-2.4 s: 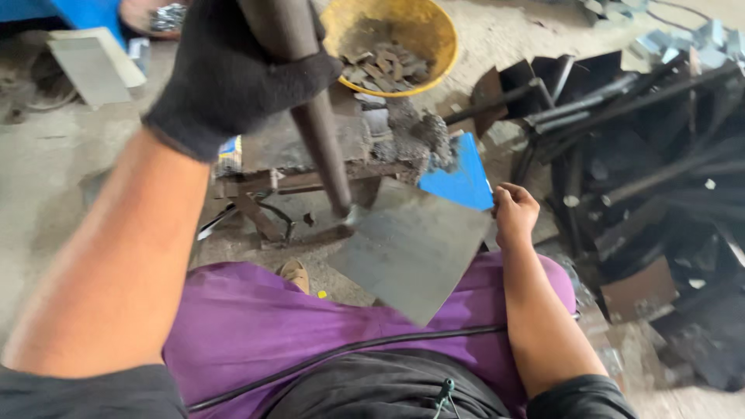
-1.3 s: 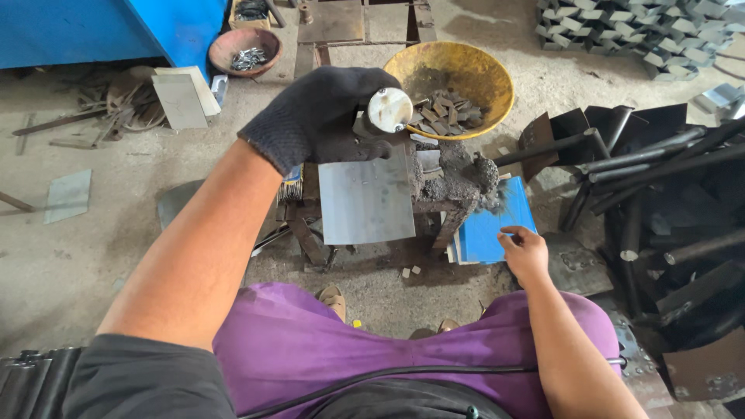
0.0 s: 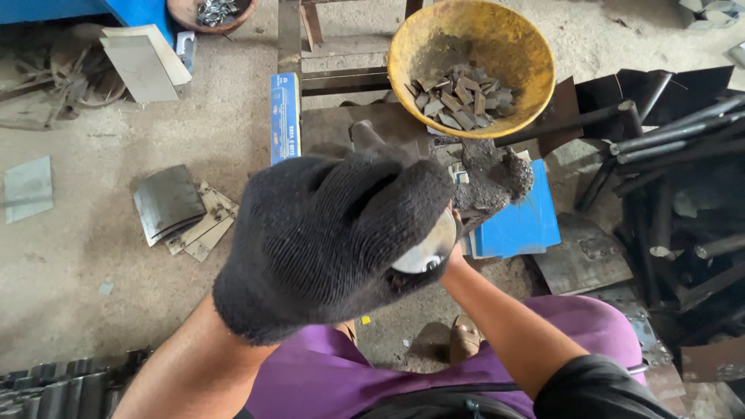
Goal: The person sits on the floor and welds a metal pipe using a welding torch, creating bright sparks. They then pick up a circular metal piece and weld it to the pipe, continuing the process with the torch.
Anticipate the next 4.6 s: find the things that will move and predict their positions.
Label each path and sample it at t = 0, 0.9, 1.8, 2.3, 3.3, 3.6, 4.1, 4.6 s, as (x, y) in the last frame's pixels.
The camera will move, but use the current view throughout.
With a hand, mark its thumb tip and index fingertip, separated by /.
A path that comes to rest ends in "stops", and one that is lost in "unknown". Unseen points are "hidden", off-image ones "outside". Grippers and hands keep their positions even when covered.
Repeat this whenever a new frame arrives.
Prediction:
small flat metal piece: hidden hidden hidden (416, 286) (396, 293) (385, 292) (370, 269) hidden
welding torch (electrode holder) with cable: hidden hidden hidden hidden hidden (652, 308) (624, 199) (446, 200)
left hand: (449, 255)/(436, 177) (325, 213)/(292, 181) (308, 241)/(300, 238) (389, 304)/(400, 302) (397, 302)/(399, 297) (387, 301)/(389, 296) (373, 285)/(376, 282) (361, 184)/(358, 184)
right hand: (394, 230)/(398, 201) (453, 155)/(456, 151) (464, 128)/(463, 119) (450, 282)/(433, 280) (612, 363)/(587, 364) (644, 330)/(652, 308) (685, 202)/(613, 187) (460, 186)/(439, 201)

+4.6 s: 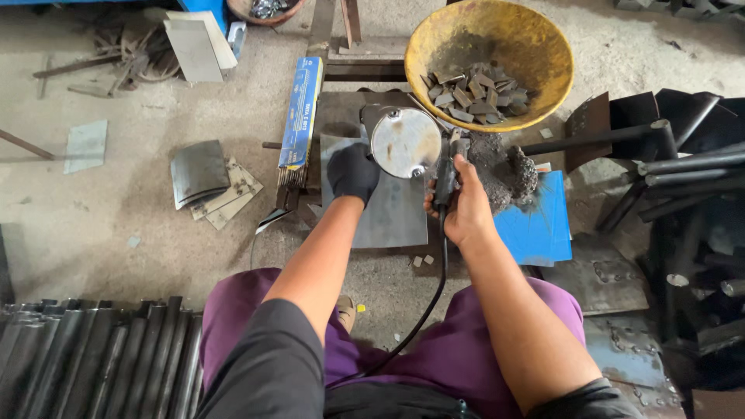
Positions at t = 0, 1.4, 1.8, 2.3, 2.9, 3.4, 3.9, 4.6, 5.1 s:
welding torch (electrode holder) with cable: (448, 172) (435, 209) (433, 216) (434, 220) (448, 171) (440, 183) (435, 184) stops
left hand: (372, 153)/(369, 154) (379, 139)/(372, 142) (378, 139)/(370, 143) (375, 143)/(372, 144) (392, 150)/(390, 151) (381, 147)/(376, 147) stops
right hand: (463, 159)/(442, 173) (441, 170)/(426, 174) (439, 171)/(423, 175) (446, 172)/(432, 169) (443, 170)/(438, 165) (444, 173)/(439, 173) (440, 172)/(435, 175) (437, 174)/(429, 177) (434, 173)/(428, 177)

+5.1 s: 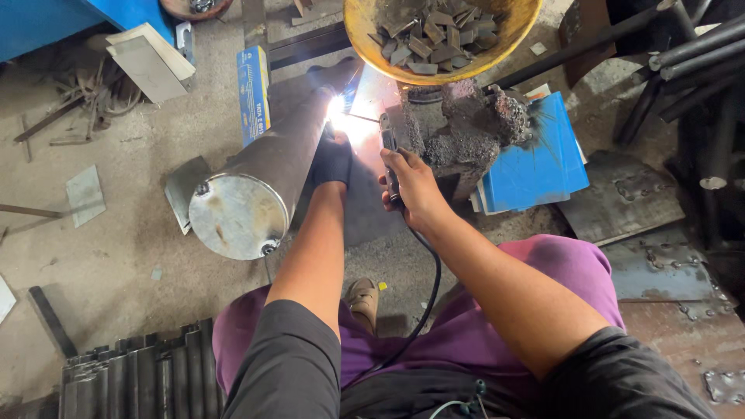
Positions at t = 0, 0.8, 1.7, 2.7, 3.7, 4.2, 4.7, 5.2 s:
welding torch (electrode holder) with cable: (390, 161) (402, 148) (432, 141) (412, 146) (397, 156) stops
left hand: (338, 132)/(332, 129) (335, 132)/(336, 125) (329, 137)/(314, 122) (314, 143)/(327, 123) (311, 145)/(327, 126) (309, 149)/(327, 128) (315, 146)/(310, 122) (326, 144)/(321, 121)
right hand: (386, 153)/(386, 154) (401, 144)/(401, 146) (433, 133)/(430, 134) (410, 139)/(412, 136) (393, 152)/(397, 143) (390, 155)/(391, 150) (394, 155)/(392, 162) (396, 151)/(391, 161)

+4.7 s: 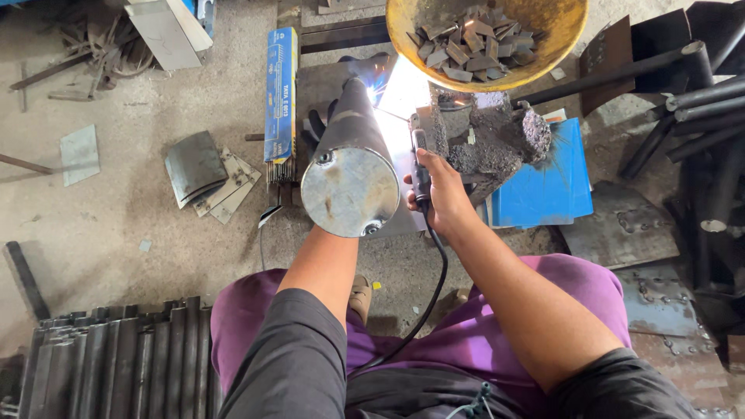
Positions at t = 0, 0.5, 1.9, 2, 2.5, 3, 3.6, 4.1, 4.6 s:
capped metal pipe with square blade plate: (353, 130) (353, 130) (353, 130) (353, 130) (353, 130) (349, 125) (350, 133) (352, 132) (341, 143)
welding torch (electrode holder) with cable: (420, 161) (420, 158) (443, 149) (441, 148) (436, 136) (419, 145) (417, 146) (415, 152) (412, 151)
left hand: (346, 130)/(348, 104) (351, 132)/(352, 108) (343, 130)/(338, 117) (344, 129)/(337, 116) (336, 123)/(321, 85) (331, 122)/(342, 96) (349, 131)/(348, 99) (367, 141)/(356, 101) (363, 148)/(343, 106)
right hand: (423, 153)/(417, 160) (426, 149)/(417, 159) (448, 140)/(436, 141) (448, 140)/(437, 144) (419, 157)/(447, 133) (401, 175)/(432, 143) (399, 176)/(428, 145) (399, 181)/(426, 149) (394, 185)/(423, 149)

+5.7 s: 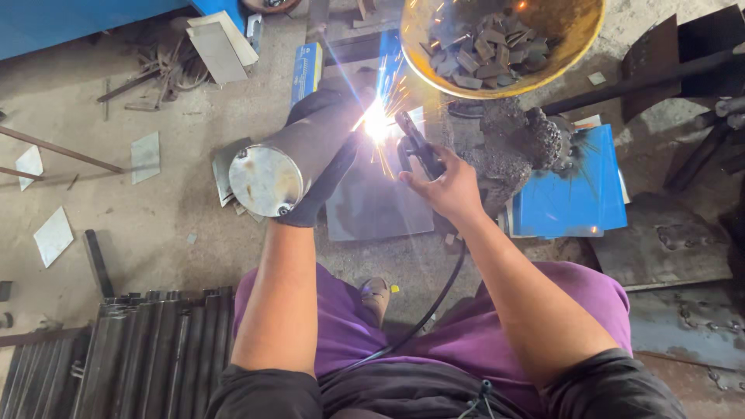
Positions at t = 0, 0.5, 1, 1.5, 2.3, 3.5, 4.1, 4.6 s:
left hand: (356, 144)/(332, 106) (369, 114)/(364, 104) (370, 116)/(366, 104) (369, 118)/(361, 106) (370, 119)/(363, 104) (370, 119)/(364, 102) (371, 122)/(360, 101) (369, 123)/(358, 111)

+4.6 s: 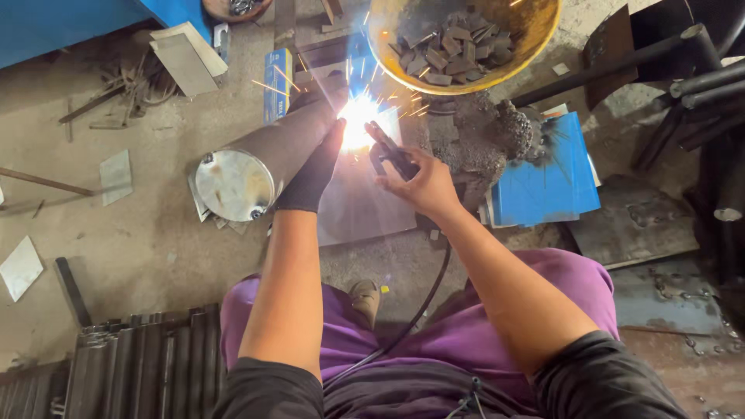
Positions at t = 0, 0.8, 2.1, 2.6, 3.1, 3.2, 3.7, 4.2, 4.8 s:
capped metal pipe with square blade plate: (293, 142) (300, 84) stops
welding torch (electrode holder) with cable: (390, 151) (388, 146) (356, 126) (349, 128) (341, 146) (345, 147) (341, 145) stops
left hand: (345, 125)/(334, 114) (308, 179)/(309, 181) (325, 175)/(326, 173) (322, 176)/(323, 176) (328, 182)/(328, 180) (331, 182)/(329, 178) (324, 182)/(317, 185) stops
right hand: (379, 181)/(399, 148) (393, 170)/(394, 135) (366, 144)/(363, 115) (367, 147)/(357, 127) (358, 166)/(351, 145) (361, 169)/(354, 147) (356, 170)/(348, 146) (354, 165)/(346, 145) (352, 161)/(348, 147)

